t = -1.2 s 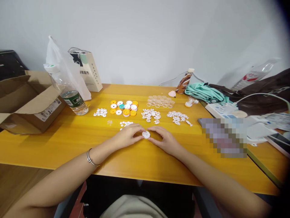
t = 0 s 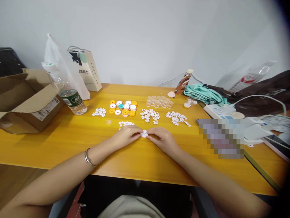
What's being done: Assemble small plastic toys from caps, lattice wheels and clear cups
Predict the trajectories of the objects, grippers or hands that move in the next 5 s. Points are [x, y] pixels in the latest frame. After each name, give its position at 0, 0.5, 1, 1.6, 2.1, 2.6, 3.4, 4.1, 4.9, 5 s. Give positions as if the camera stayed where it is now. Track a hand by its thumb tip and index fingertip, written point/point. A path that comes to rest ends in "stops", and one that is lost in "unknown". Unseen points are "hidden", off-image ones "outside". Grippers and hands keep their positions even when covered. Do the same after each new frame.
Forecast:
left hand: [141, 135]/[145, 134] [141, 136]/[146, 136] [140, 137]/[145, 136] [141, 137]/[147, 135] [127, 125]/[129, 125] [129, 126]/[131, 127] [131, 127]/[132, 128] [143, 138]/[144, 138] [130, 128]/[131, 127] [131, 129]/[132, 128]

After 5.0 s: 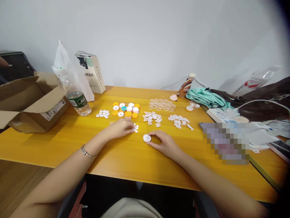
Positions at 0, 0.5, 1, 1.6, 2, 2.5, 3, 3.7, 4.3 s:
small white plastic piece: hidden hidden [137, 128] [153, 132] [151, 134] [150, 138] hidden hidden hidden
left hand: [134, 130]/[135, 130] [130, 129]/[132, 130] [137, 128]/[138, 129] [149, 137]/[149, 131] [148, 142]/[149, 137] stops
right hand: [149, 142]/[148, 136] [149, 142]/[148, 136] [150, 140]/[150, 134] [154, 134]/[153, 133] [152, 135]/[150, 134] [151, 139]/[148, 138] [151, 140]/[149, 139] [152, 142]/[148, 140] [152, 145]/[148, 141]

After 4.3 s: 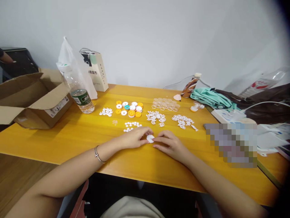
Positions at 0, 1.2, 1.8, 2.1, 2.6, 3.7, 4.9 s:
left hand: [150, 142]/[154, 136] [149, 139]/[153, 138] [150, 142]/[150, 142] [149, 143]/[150, 142] [149, 141]/[149, 141] [145, 147]/[146, 146] [151, 143]/[153, 140]
right hand: [156, 145]/[151, 141] [152, 146]/[152, 139] [153, 146]/[150, 146] [154, 147]/[150, 146] [154, 146]/[150, 146] [154, 148]/[150, 147] [154, 145]/[153, 139]

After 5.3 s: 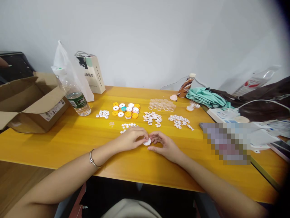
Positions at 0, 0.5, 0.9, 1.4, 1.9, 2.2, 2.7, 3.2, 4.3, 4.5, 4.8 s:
white round plastic base: [147, 142] [149, 139] [148, 138] [149, 138] [148, 133] [148, 133] [151, 132] [151, 134] [149, 136] stops
orange plastic cap: [128, 114] [128, 114] [128, 114] [130, 113] [142, 126] [142, 128] [144, 131] [144, 130] [146, 134] [147, 134] [147, 136]
left hand: [147, 140]/[149, 141] [149, 139]/[151, 140] [132, 116]/[130, 111] [133, 115]/[131, 109] [141, 130]/[146, 123] [141, 131]/[147, 124] [143, 135]/[149, 127] [143, 133]/[148, 127] [145, 137]/[150, 131] [145, 138]/[151, 132] [145, 139]/[151, 133]
right hand: [149, 148]/[149, 138] [149, 144]/[149, 135] [149, 143]/[149, 135] [149, 144]/[148, 135] [150, 138]/[146, 128] [150, 136]/[146, 127] [151, 135]/[148, 127] [148, 139]/[146, 128] [146, 140]/[143, 131] stops

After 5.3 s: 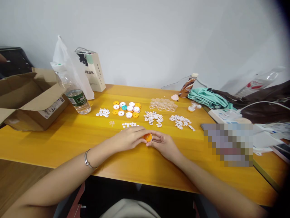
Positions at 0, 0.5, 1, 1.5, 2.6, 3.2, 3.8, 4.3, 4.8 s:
orange plastic cap: [148, 138] [148, 139] [148, 140] [146, 135] [143, 131] [145, 135] stops
left hand: [147, 141]/[152, 134] [147, 142]/[152, 136] [146, 143]/[153, 138] [147, 139]/[149, 133] [143, 134]/[145, 127] [145, 138]/[148, 132] [147, 139]/[148, 134] [148, 140]/[151, 134] [149, 142]/[153, 132]
right hand: [146, 143]/[144, 132] [147, 145]/[144, 136] [147, 146]/[143, 135] [147, 141]/[148, 133] [149, 140]/[147, 130] [148, 141]/[146, 132] [148, 142]/[145, 131] [149, 141]/[145, 132] [151, 136]/[149, 132]

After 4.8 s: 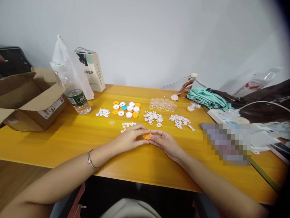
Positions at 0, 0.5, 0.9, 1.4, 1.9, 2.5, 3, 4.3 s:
white round plastic base: [147, 137] [145, 141] [146, 143] stops
orange plastic cap: [147, 136] [145, 138] [147, 142] stops
white lattice wheel: hidden hidden [178, 125] [163, 130] [149, 130] [145, 125] [153, 127] [151, 126]
left hand: [149, 141]/[153, 132] [145, 143]/[150, 138] [147, 148]/[151, 141] [149, 139]/[152, 129] [146, 133]/[148, 129] [141, 126]/[143, 125] [148, 126]/[150, 125] [148, 127]/[149, 126]
right hand: [151, 136]/[149, 132] [172, 123]/[172, 124] [181, 128]/[179, 126] [164, 130]/[161, 131] [150, 128]/[150, 127] [164, 122]/[164, 120] [159, 128]/[156, 126] [152, 130]/[150, 123]

